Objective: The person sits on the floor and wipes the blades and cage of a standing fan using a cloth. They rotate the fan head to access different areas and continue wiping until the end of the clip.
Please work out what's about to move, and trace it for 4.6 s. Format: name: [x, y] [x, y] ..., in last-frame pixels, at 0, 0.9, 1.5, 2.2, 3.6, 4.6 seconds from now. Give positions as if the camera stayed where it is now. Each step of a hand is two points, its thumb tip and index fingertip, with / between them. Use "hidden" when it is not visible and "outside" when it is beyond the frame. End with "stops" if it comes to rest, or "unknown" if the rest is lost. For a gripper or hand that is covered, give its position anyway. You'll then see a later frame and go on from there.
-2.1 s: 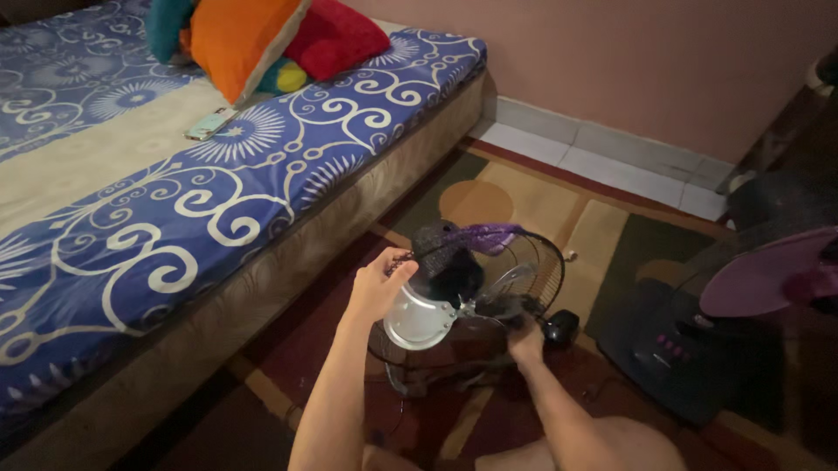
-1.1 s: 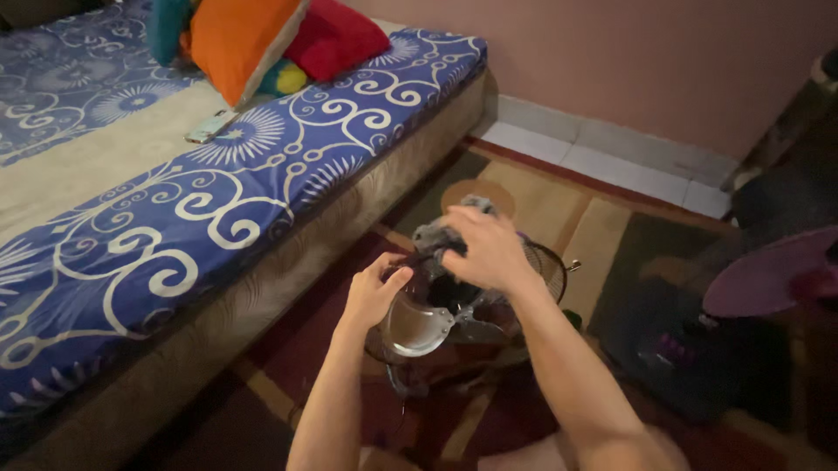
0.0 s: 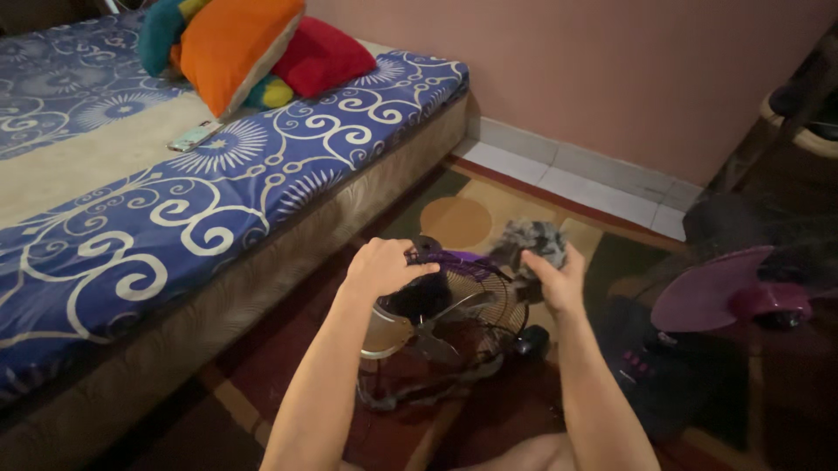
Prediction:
black wire-cage fan with silver blades: [432, 317] [426, 326] [427, 324] [426, 321] [434, 328] [418, 299]
gray checked cloth: [530, 246] [500, 270] [524, 276] [526, 281] [517, 277] [491, 221]
left hand: [439, 270]/[411, 261] [444, 276]/[412, 260] [446, 274]/[411, 268] [335, 346]/[332, 342] [426, 438]/[400, 397] [388, 372]/[379, 381]
right hand: [524, 254]/[531, 235] [492, 281]/[495, 258] [508, 288]/[521, 274] [518, 286]/[534, 287] [507, 281]/[516, 269] [474, 225]/[497, 225]

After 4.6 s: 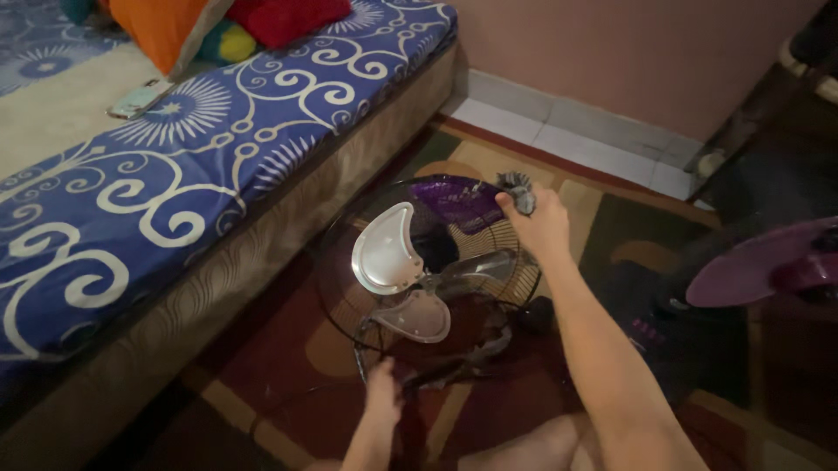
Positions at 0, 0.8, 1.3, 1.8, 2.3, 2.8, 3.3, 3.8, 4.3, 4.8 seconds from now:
black wire-cage fan with silver blades: [429, 277] [447, 273] [437, 271] [440, 273] [440, 267] [440, 274] [440, 276] [440, 274] [440, 271] [442, 264]
gray checked cloth: [517, 192] [561, 316] [558, 295] [471, 307] [469, 294] [343, 248] [364, 332] [468, 312] [482, 229] [475, 295]
left hand: [395, 352]/[383, 360] [362, 330]/[371, 329] [366, 331]/[386, 329] [368, 330]/[391, 333] [370, 330]/[392, 334] [369, 336]/[392, 342] [374, 339]/[393, 336] stops
right hand: [499, 196]/[523, 196] [562, 303]/[567, 301] [519, 314]/[553, 296] [463, 340]/[449, 327] [451, 330]/[448, 322] [358, 259]/[347, 234] [379, 331]/[377, 314] [458, 330]/[455, 326] [505, 246]/[503, 222] [468, 315]/[470, 287]

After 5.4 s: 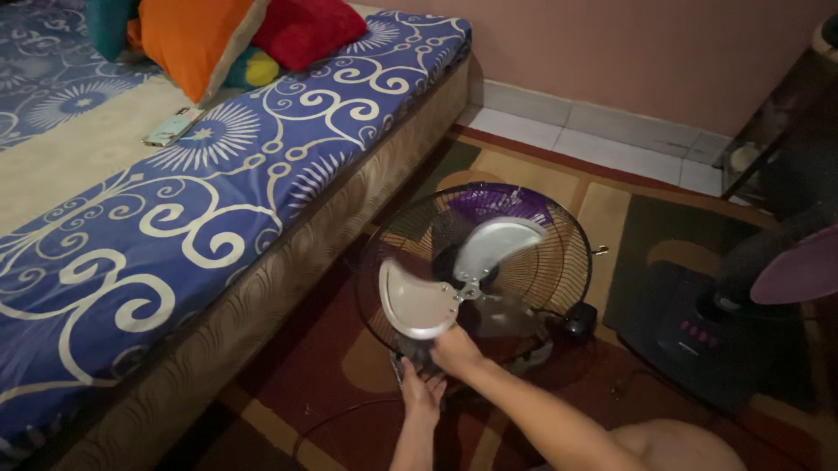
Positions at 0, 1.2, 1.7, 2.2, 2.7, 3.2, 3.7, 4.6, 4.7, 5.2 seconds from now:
gray checked cloth: [418, 349] [430, 357] [517, 316] [493, 222] [404, 352] [527, 271] [427, 243] [543, 262] [544, 242] [380, 302]
left hand: [406, 355]/[428, 354] [398, 359]/[422, 348] [404, 356]/[417, 350] [405, 359]/[400, 348] stops
right hand: [435, 345]/[423, 317] [450, 360]/[439, 330] [519, 316]/[533, 306] [475, 235]/[473, 223] [423, 354]/[419, 337] [538, 295]/[542, 282] [419, 269]/[415, 239] [555, 271]/[564, 257] [552, 250]/[569, 240] [403, 331]/[384, 311]

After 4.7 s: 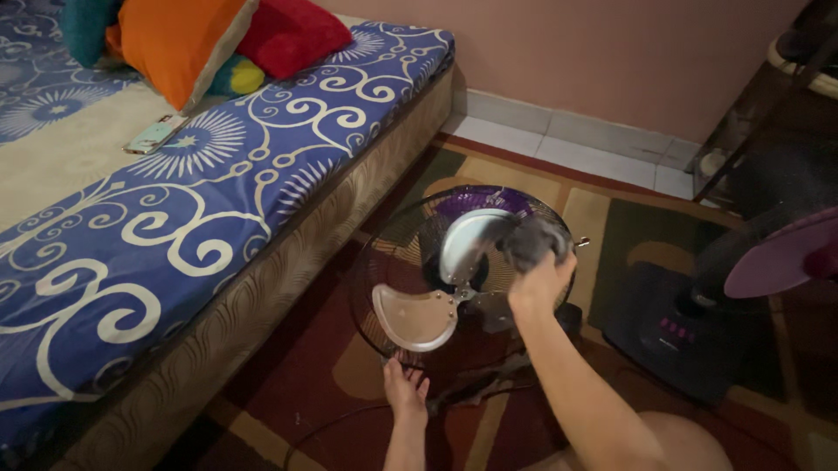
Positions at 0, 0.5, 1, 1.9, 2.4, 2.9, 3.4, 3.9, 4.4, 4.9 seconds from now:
gray checked cloth: [533, 243] [374, 306] [514, 296] [432, 357] [531, 240] [507, 271] [415, 315] [407, 315] [413, 316] [423, 364]
left hand: [390, 359]/[400, 353] [391, 360]/[398, 352] [391, 360]/[399, 353] [390, 363]/[395, 356] [390, 362]/[395, 357] [392, 355]/[396, 343] [397, 356]/[412, 339] [391, 358]/[405, 340] stops
right hand: [541, 251]/[556, 241] [397, 334]/[377, 314] [516, 316]/[518, 302] [455, 362]/[452, 359] [553, 263]/[556, 244] [530, 288]/[537, 267] [425, 344]/[418, 325] [422, 337]/[413, 319] [422, 349]/[419, 328] [457, 403]/[445, 383]

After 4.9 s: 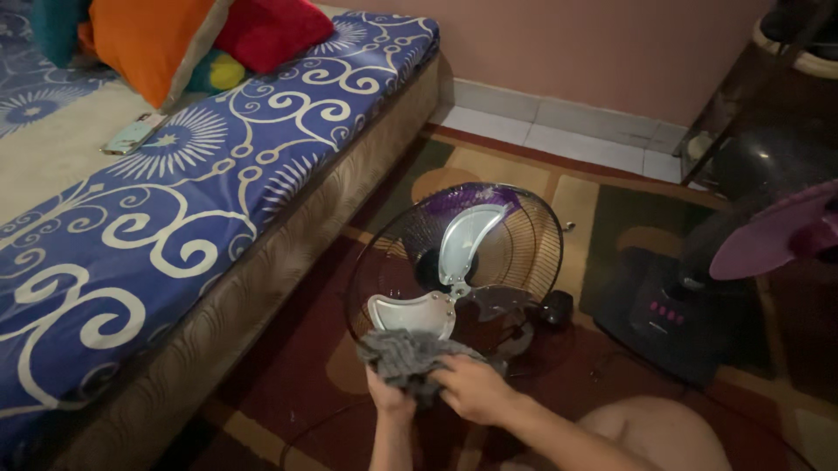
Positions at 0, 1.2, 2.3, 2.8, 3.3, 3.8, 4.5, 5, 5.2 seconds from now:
gray checked cloth: [410, 358] [499, 297] [477, 307] [490, 310] [515, 312] [479, 309] [562, 285] [549, 290] [549, 287]
left hand: [371, 350]/[392, 332] [400, 345]/[395, 338] [395, 346]/[396, 341] [394, 344]/[393, 340] [394, 344]/[397, 341] [383, 342]/[389, 341] [365, 353]/[377, 356] [370, 353]/[390, 356] [370, 351]/[392, 355]
right hand: [445, 395]/[433, 377] [496, 319]/[493, 307] [491, 298]/[474, 274] [496, 305]/[495, 293] [515, 311]/[508, 281] [490, 305]/[491, 293] [570, 284]/[587, 265] [556, 275]/[556, 279] [555, 269]/[551, 276]

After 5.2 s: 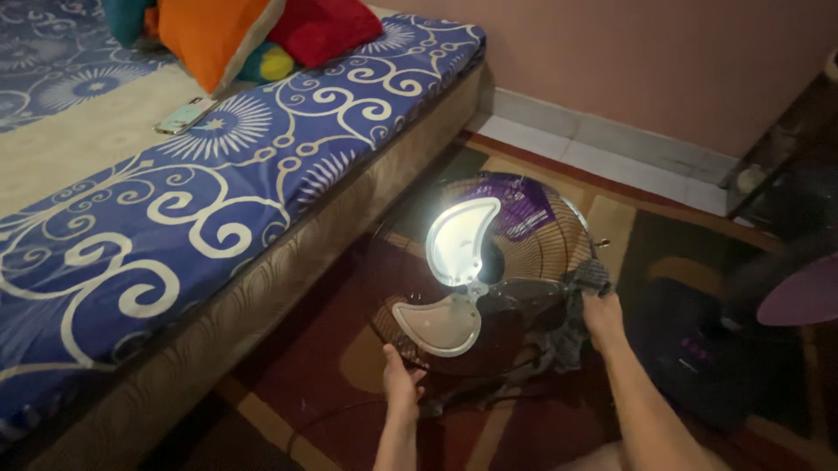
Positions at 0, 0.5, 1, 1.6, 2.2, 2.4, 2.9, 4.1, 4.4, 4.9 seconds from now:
gray checked cloth: [576, 304] [566, 299] [567, 322] [554, 330] [469, 337] [471, 341] [468, 343] [475, 342] [481, 343] [501, 343]
left hand: [388, 346]/[409, 352] [398, 351]/[404, 347] [398, 352]/[407, 351] [398, 354]/[403, 350] [419, 349]/[414, 335] [432, 351]/[427, 335] [415, 348]/[400, 331] [427, 348]/[411, 329] [420, 345]/[410, 329] [427, 344]/[426, 340]
right hand: [585, 286]/[580, 293] [575, 280]/[570, 284] [581, 304]/[574, 302] [543, 343]/[576, 321] [480, 335]/[482, 313] [475, 340]/[467, 324] [474, 352]/[465, 335] [479, 344]/[475, 325] [486, 343]/[477, 319] [511, 342]/[513, 316]

